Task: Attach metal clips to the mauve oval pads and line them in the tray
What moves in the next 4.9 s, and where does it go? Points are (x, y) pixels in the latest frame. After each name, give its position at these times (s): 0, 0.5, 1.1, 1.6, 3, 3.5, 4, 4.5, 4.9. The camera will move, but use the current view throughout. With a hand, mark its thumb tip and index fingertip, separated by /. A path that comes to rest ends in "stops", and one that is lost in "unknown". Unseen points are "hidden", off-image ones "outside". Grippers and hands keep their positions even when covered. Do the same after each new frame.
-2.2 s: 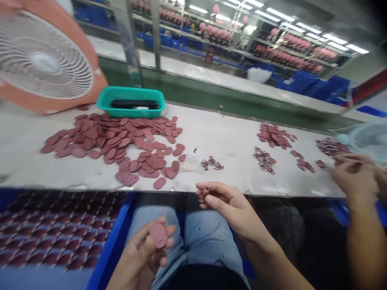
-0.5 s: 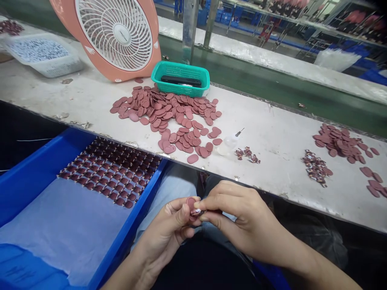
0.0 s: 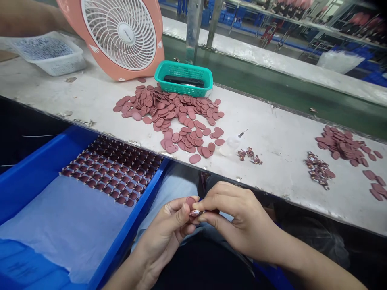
mauve oval pad: (192, 206) (184, 204) (166, 205) (166, 206) (120, 217) (129, 202) stops
small metal clip: (196, 213) (188, 210) (172, 207) (171, 211) (125, 215) hidden hidden hidden hidden
translucent glue bottle: (232, 146) (232, 146) (232, 146) (232, 146) (232, 146) (232, 146) (238, 145) (215, 185) (224, 183)
mauve oval pad: (195, 159) (195, 159) (195, 159) (195, 159) (195, 159) (195, 159) (196, 177) (197, 204) (186, 193)
left hand: (194, 207)/(195, 204) (187, 205)/(189, 203) (164, 204)/(171, 202) (162, 205)/(176, 197) (128, 212)/(132, 213) (134, 199)/(135, 199) (189, 171)/(196, 167) (195, 192)/(200, 199) (184, 190)/(190, 184)
right hand: (201, 213)/(194, 215) (193, 212)/(185, 212) (179, 212)/(172, 199) (177, 215)/(168, 206) (176, 207)/(169, 205) (222, 177)/(225, 169) (229, 150)/(232, 145) (198, 200)/(202, 187) (220, 190)/(220, 170)

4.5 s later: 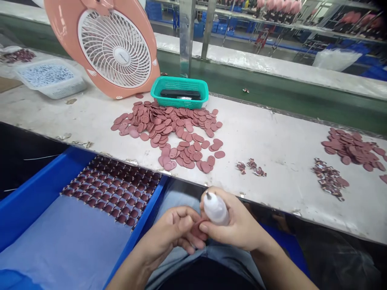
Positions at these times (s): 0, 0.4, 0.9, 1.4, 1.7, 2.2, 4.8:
translucent glue bottle: (216, 209) (227, 203) (265, 212) (259, 255) (255, 251) hidden (237, 135)
mauve oval pad: (198, 231) (186, 217) (182, 218) (184, 228) (184, 229) (184, 229) hidden
left hand: (194, 219)/(201, 224) (183, 216)/(190, 206) (180, 217)/(183, 207) (185, 232)/(184, 215) stops
right hand: (198, 228)/(203, 212) (223, 211)/(222, 188) (260, 220)/(250, 197) (263, 272)/(245, 227) (255, 264)/(241, 224) unknown

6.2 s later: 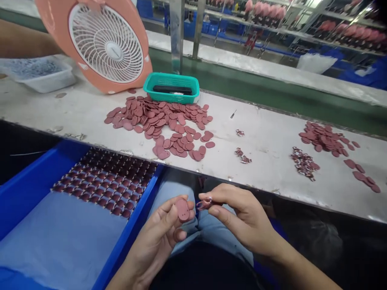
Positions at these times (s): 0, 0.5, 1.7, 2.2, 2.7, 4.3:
mauve oval pad: (182, 210) (186, 211) (185, 211) (182, 211) (173, 215) hidden
small metal clip: (204, 203) (193, 208) (189, 216) (185, 214) (178, 216) hidden
left hand: (181, 203)/(183, 198) (184, 206)/(190, 204) (188, 212)/(188, 205) (185, 209)/(187, 203) (173, 211)/(181, 206) unknown
right hand: (210, 209)/(200, 200) (199, 213)/(190, 209) (195, 218)/(191, 221) (192, 215)/(186, 219) (184, 224)/(174, 210) (138, 211)/(129, 210)

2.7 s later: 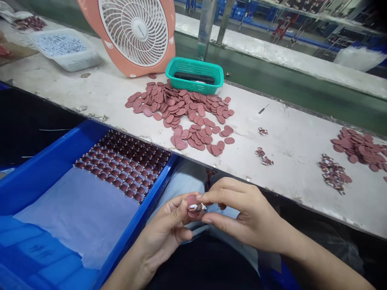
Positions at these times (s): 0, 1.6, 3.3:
mauve oval pad: (193, 206) hidden (56, 163)
right hand: (205, 217)/(196, 201) (153, 196)/(145, 194) (242, 123)/(248, 120)

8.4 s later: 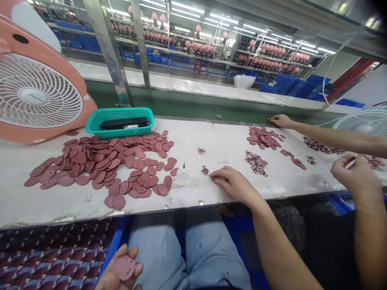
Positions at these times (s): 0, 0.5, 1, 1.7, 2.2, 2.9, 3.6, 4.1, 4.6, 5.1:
mauve oval pad: hidden (148, 261) (164, 274) (162, 278) (163, 273) (159, 270) (142, 249) (138, 259) (133, 272) (126, 288)
small metal clip: (215, 178) (214, 179) (170, 264) (167, 280) (164, 280) (160, 279) (145, 249) (140, 260) (134, 275) outside
small metal clip: hidden hidden hidden hidden hidden (165, 117) (165, 117) (184, 113) (196, 151) (196, 151)
right hand: (217, 179)/(210, 177) (213, 182)/(213, 181) (172, 273)/(166, 268) (170, 280)/(162, 281) (168, 277)/(162, 281) (165, 279)/(161, 284) (172, 228)/(167, 199) (181, 114)/(183, 111) (194, 125)/(195, 123) outside/(121, 283)

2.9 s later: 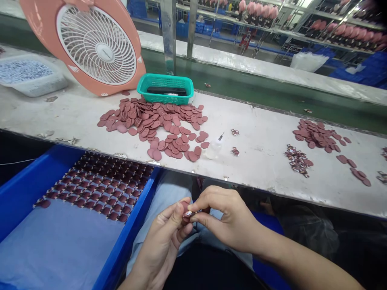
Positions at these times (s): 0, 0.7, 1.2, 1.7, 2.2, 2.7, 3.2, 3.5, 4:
mauve oval pad: (184, 210) (173, 191) (171, 196) (168, 201) (165, 208) (169, 189) (133, 200) (44, 220) (40, 215)
small metal clip: (189, 213) (175, 192) (173, 197) (170, 202) (166, 210) (166, 198) (136, 200) (54, 214) (48, 211)
small metal clip: (207, 85) (207, 85) (223, 87) (229, 129) stops
left hand: (184, 203)/(187, 203) (177, 188)/(176, 186) unknown
right hand: (192, 215)/(189, 217) (214, 174)/(213, 150) (220, 88)/(223, 86) (236, 99)/(236, 99) (172, 217)/(166, 200) (174, 200)/(164, 195) (144, 217)/(131, 213) (162, 216)/(149, 217) (169, 204)/(159, 204)

